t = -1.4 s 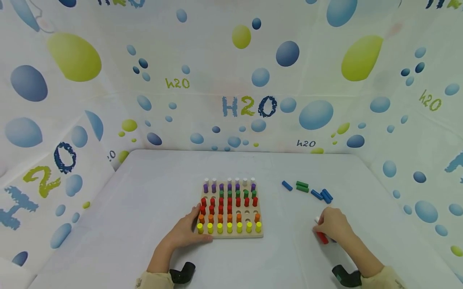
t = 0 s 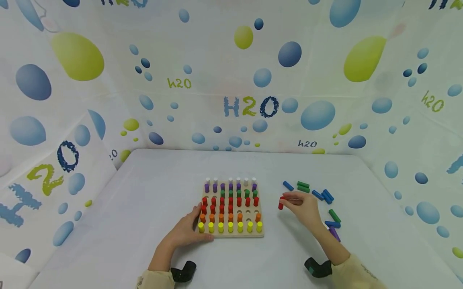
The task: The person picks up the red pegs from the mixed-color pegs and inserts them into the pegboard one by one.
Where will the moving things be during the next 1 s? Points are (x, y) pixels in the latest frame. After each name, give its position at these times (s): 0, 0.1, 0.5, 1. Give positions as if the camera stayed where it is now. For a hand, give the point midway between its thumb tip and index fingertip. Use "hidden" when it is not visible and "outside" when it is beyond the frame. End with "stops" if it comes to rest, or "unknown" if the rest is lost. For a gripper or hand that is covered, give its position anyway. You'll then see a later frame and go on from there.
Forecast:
red wooden peg: (281, 203) (276, 203) (256, 203) hidden
right hand: (276, 198) (271, 198) (250, 197) unknown

